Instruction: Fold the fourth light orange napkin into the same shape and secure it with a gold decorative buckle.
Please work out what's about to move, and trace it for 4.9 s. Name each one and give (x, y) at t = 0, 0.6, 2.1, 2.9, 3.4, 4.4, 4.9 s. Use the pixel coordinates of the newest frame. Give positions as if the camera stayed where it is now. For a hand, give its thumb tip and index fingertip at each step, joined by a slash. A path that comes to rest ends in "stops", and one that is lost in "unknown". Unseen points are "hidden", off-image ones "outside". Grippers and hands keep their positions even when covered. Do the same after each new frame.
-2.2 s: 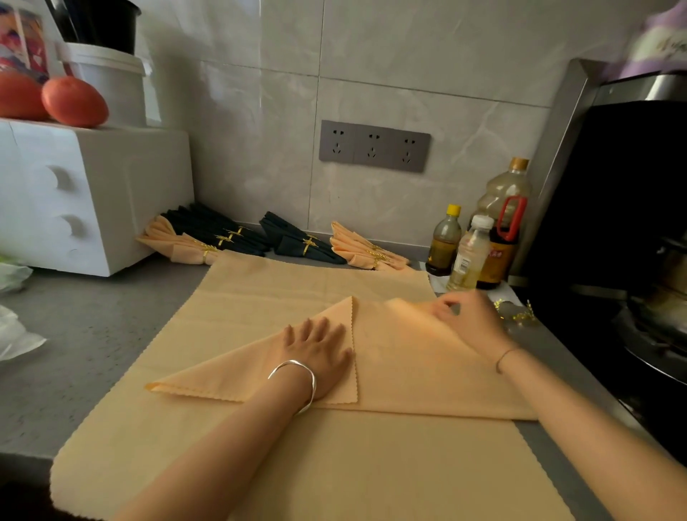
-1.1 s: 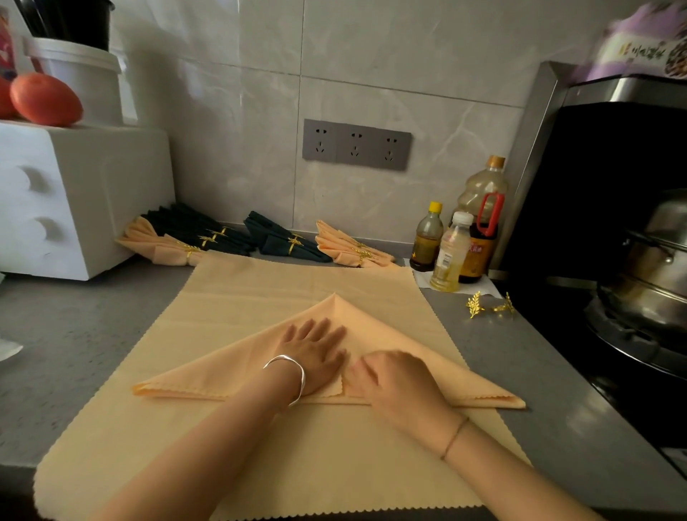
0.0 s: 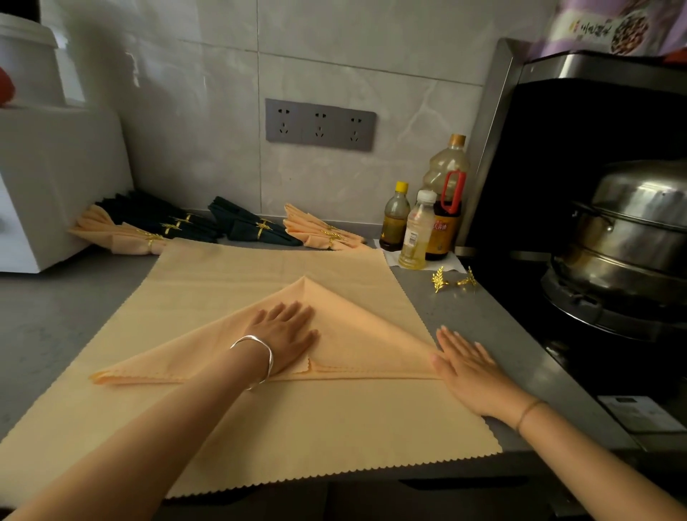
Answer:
light orange napkin: (317, 338) (303, 334) (280, 328) (282, 328) (287, 330) (294, 351) (304, 349)
left hand: (315, 328)/(313, 302) (311, 407)/(326, 357) (319, 402)/(314, 340) (330, 423)/(324, 349) (330, 418)/(325, 353) (245, 338)/(279, 328) (246, 357)/(260, 349)
right hand: (431, 351)/(434, 323) (384, 376)/(360, 349) (314, 288)/(317, 275) (333, 371)/(313, 343) (374, 326)/(363, 304) (359, 368)/(347, 363) (354, 387)/(354, 383)

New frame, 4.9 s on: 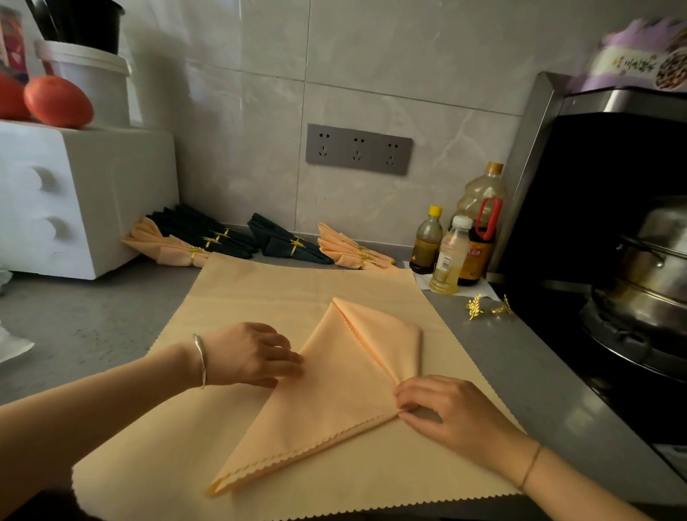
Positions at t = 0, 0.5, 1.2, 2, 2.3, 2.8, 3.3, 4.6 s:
light orange napkin: (346, 371) (350, 353) (365, 351) (382, 363) (382, 362) (380, 368) (384, 363) (368, 343)
left hand: (289, 375)/(300, 368) (292, 357)/(290, 348) (319, 328)/(314, 337) (363, 365)/(354, 332) (378, 374)/(361, 340) (379, 376)/(367, 336) (375, 377)/(376, 338) (373, 371)/(373, 345)
right hand: (396, 414)/(395, 410) (399, 398)/(409, 406) (399, 324)/(397, 314) (403, 332)/(409, 322) (406, 325)/(404, 318) (375, 344)/(363, 323) (389, 316)/(382, 298) (399, 342)/(410, 351)

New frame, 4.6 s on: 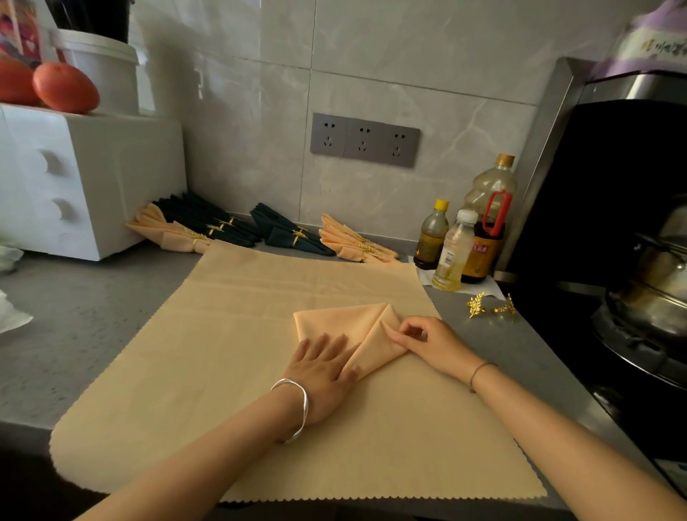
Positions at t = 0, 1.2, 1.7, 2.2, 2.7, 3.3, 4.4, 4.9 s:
light orange napkin: (356, 335) (382, 376) (391, 382) (390, 379) (383, 375) (388, 363) (391, 358) (377, 351)
left hand: (357, 363)/(361, 337) (365, 336)/(355, 295) (374, 353)/(381, 326) (374, 354)/(382, 327) (366, 430)/(369, 364) (355, 362)/(346, 362) (363, 352)/(380, 331) (361, 347)/(380, 333)
right hand: (389, 336)/(400, 345) (389, 328)/(399, 326) (400, 339)/(388, 332) (443, 410)/(426, 388) (425, 424)/(422, 407) (413, 407)/(430, 406) (397, 381)/(392, 346) (402, 377)/(391, 381)

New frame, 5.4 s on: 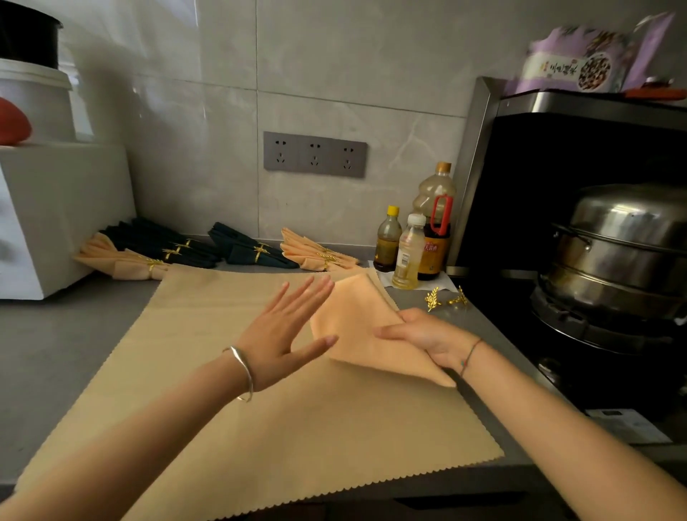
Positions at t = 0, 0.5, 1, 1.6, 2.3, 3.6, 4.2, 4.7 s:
light orange napkin: (365, 328) (359, 373) (356, 373) (364, 373) (351, 353) (369, 306) (355, 298) (367, 304)
gold leaf-shaped buckle: (434, 299) (434, 299) (434, 299) (434, 299) (434, 299) (434, 298) (410, 309) (391, 312)
left hand: (337, 337)/(335, 278) (346, 414)/(350, 355) (349, 416)/(353, 357) (341, 403)/(348, 378) (339, 326)/(321, 332) (363, 313)/(366, 293) (347, 303)/(344, 287) (360, 310)/(362, 293)
right hand: (371, 334)/(369, 330) (357, 372)/(357, 379) (390, 391)/(376, 375) (383, 393)/(369, 377) (376, 355)/(381, 355) (430, 302)/(441, 294) (400, 322)/(403, 310) (387, 315)/(392, 306)

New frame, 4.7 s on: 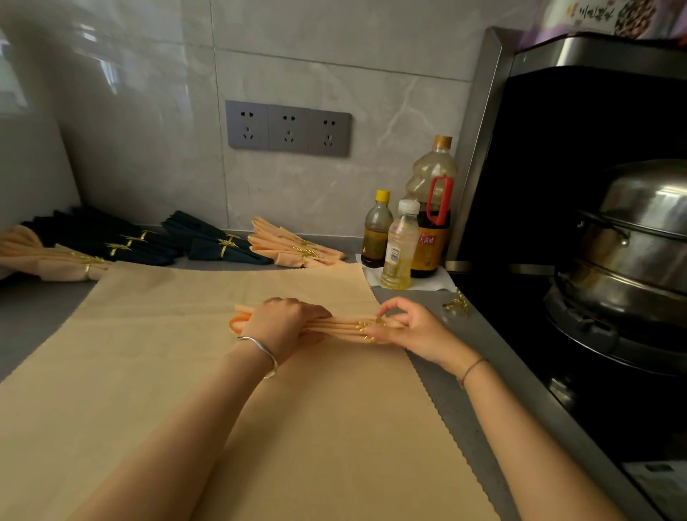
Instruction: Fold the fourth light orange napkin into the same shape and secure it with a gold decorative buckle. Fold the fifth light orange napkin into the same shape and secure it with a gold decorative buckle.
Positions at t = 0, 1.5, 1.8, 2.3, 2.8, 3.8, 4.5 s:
light orange napkin: (327, 325) (324, 325) (303, 329) (248, 277) (193, 249) (200, 256) (200, 256)
light orange napkin: (279, 387) (279, 387) (279, 387) (279, 387) (279, 387) (279, 387) (194, 434)
gold leaf-shaped buckle: (366, 331) (335, 326) (333, 330) (283, 279) (221, 252) (214, 256) (214, 256)
left hand: (331, 322)/(336, 300) (334, 337)/(339, 297) (290, 328)/(296, 282) (192, 328)/(193, 301) (195, 325)/(196, 297) (226, 381)/(231, 337) outside/(222, 492)
right hand: (365, 330)/(373, 317) (362, 340)/(363, 334) (326, 354)/(325, 308) (269, 293)/(272, 269) (210, 260)/(219, 249) (276, 441)/(292, 371) outside/(275, 491)

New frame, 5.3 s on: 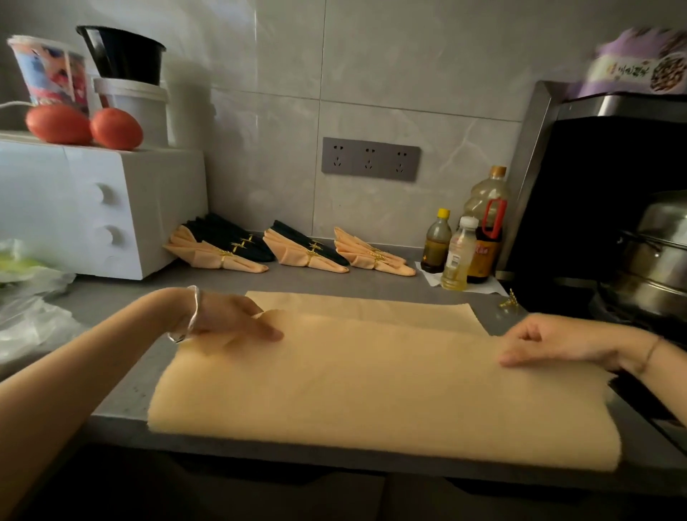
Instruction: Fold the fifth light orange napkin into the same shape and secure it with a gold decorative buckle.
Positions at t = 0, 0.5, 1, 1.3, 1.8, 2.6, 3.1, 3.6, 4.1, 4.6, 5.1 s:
light orange napkin: (376, 376) (369, 361) (366, 358) (365, 356) (351, 343) (360, 338) (359, 341) (359, 341) (372, 328) (372, 347) (379, 336)
left hand: (287, 344)/(266, 340) (282, 294)/(280, 294) (286, 286)/(283, 283) (286, 289)/(282, 280) (343, 339)/(343, 319) (301, 332)/(291, 311) (279, 328)/(264, 308) (278, 326)/(263, 305) (276, 320)/(248, 293) (269, 328)/(265, 302) (292, 356)/(286, 327)
right hand: (495, 365)/(503, 378) (427, 311)/(431, 318) (421, 302)/(421, 307) (422, 302)/(421, 304) (357, 327)/(351, 311) (432, 344)/(434, 324) (420, 321)/(424, 313) (322, 292)/(336, 288) (258, 286)/(257, 285) (330, 317)/(322, 314) (357, 360)/(345, 363)

